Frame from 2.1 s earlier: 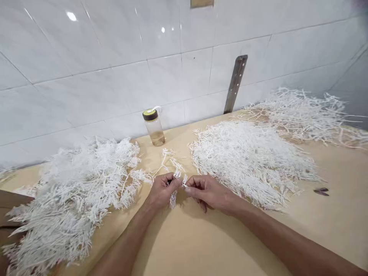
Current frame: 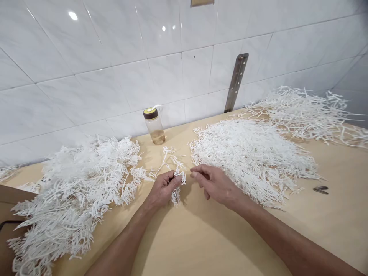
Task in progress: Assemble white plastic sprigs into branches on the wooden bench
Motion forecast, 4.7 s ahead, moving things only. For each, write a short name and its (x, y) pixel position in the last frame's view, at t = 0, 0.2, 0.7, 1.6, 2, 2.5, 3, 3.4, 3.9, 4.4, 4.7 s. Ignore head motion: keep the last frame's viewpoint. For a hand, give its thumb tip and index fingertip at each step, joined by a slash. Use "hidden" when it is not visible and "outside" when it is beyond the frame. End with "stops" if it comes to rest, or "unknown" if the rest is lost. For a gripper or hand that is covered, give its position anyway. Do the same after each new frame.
white plastic branch with sprigs: (178, 179) (180, 180) (181, 180) (180, 179) (180, 179) (179, 179) (179, 179) (172, 173) (180, 179) stops
left hand: (184, 177)/(178, 186) (185, 179)/(181, 187) (187, 179)/(177, 190) (185, 178)/(177, 188) (185, 176)/(176, 186) (184, 177)/(176, 187) (184, 175)/(175, 185) (178, 171)/(170, 182) (185, 178)/(177, 188) (186, 181)/(179, 190) (184, 179)/(176, 188)
right hand: (193, 172)/(192, 174) (187, 178)/(188, 187) (187, 178)/(190, 184) (186, 178)/(188, 185) (187, 177)/(193, 187) (186, 179)/(190, 186) (187, 180)/(190, 185) (187, 189)/(188, 191) (186, 178)/(189, 183) (186, 182)/(187, 184) (186, 183)/(188, 185)

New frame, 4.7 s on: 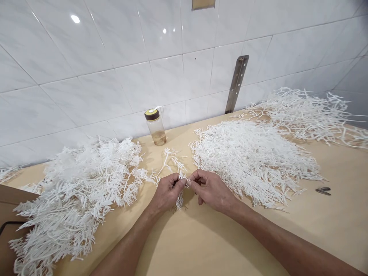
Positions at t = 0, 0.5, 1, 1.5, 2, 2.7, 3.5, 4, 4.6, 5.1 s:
white plastic branch with sprigs: (182, 180) (181, 179) (182, 179) (183, 180) (187, 182) (187, 182) (186, 182) (190, 185) stops
left hand: (186, 180)/(178, 189) (184, 179)/(179, 188) (187, 180)/(184, 189) (186, 181)/(177, 191) (190, 184)/(183, 193) (188, 187)/(185, 196) (190, 184)/(180, 194) (191, 193)/(191, 203) (193, 188)/(194, 194) (188, 190)/(191, 198)
right hand: (188, 183)/(190, 186) (186, 187)/(190, 191) (209, 159)/(209, 161) (241, 146)/(235, 140) (194, 182)/(190, 186) (196, 184)/(198, 191) (220, 157)/(217, 157) (197, 186)/(188, 186) (198, 180)/(201, 187) (202, 181)/(204, 190)

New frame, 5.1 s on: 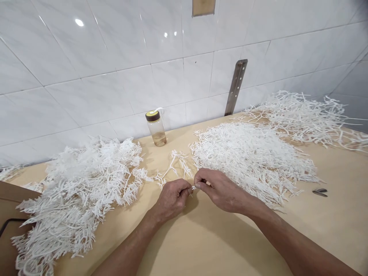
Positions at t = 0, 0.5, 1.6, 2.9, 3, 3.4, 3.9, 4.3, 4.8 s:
white plastic branch with sprigs: (189, 185) (188, 182) (185, 182) (183, 182) (183, 182) (181, 176) (181, 176) (182, 178) (184, 177)
left hand: (187, 190)/(190, 198) (192, 187)/(189, 194) (190, 183)/(187, 191) (187, 178)/(185, 188) (186, 177)/(185, 187) (183, 176)/(185, 176) (187, 178)/(184, 177) (188, 179)/(184, 180) (188, 179)/(186, 180)
right hand: (200, 181)/(202, 189) (195, 177)/(193, 182) (193, 182)/(195, 188) (210, 163)/(211, 167) (220, 156)/(218, 155) (200, 172)/(198, 171) (190, 184)/(187, 182) (189, 185)/(185, 184) (189, 177)/(192, 183)

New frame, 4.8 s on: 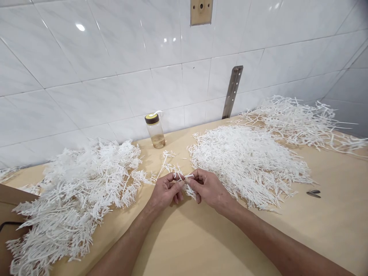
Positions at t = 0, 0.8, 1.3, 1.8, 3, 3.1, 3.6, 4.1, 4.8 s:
left hand: (186, 181)/(184, 181) (187, 183)/(184, 188) (188, 184)/(185, 191) (188, 184)/(185, 192) (186, 181)/(183, 188) stops
right hand: (187, 179)/(190, 184) (188, 181)/(193, 187) (189, 185)/(190, 182) (191, 184)/(194, 190) (187, 185)/(185, 187) (188, 185)/(186, 188) (196, 176)/(200, 183) (185, 184)/(188, 191) (188, 185)/(193, 193)

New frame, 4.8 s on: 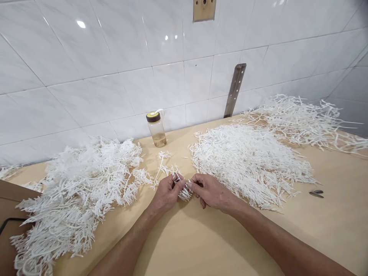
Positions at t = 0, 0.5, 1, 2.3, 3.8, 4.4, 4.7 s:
right hand: (190, 183)/(195, 192) (187, 185)/(191, 192) (187, 185)/(192, 190) (186, 186)/(186, 191) (189, 185)/(188, 188) (188, 191)/(191, 196) (187, 190)/(190, 196)

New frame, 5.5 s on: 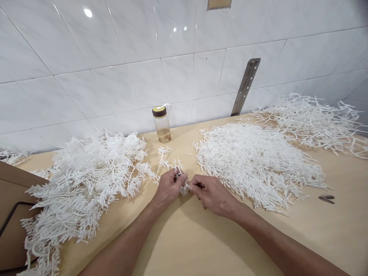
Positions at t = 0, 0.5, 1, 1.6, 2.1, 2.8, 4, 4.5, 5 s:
left hand: (188, 174)/(184, 182) (185, 170)/(182, 180) (186, 171)/(183, 178) (185, 171)/(182, 179) (184, 169)/(181, 175) (187, 170)/(183, 175) (185, 170)/(190, 172) (187, 171)/(190, 177) (190, 174)/(183, 186)
right hand: (192, 186)/(195, 193) (190, 187)/(192, 192) (210, 165)/(207, 165) (192, 185)/(193, 191) (219, 162)/(218, 162) (192, 182)/(194, 189) (190, 182)/(189, 185) (191, 181)/(193, 188) (195, 177)/(197, 182)

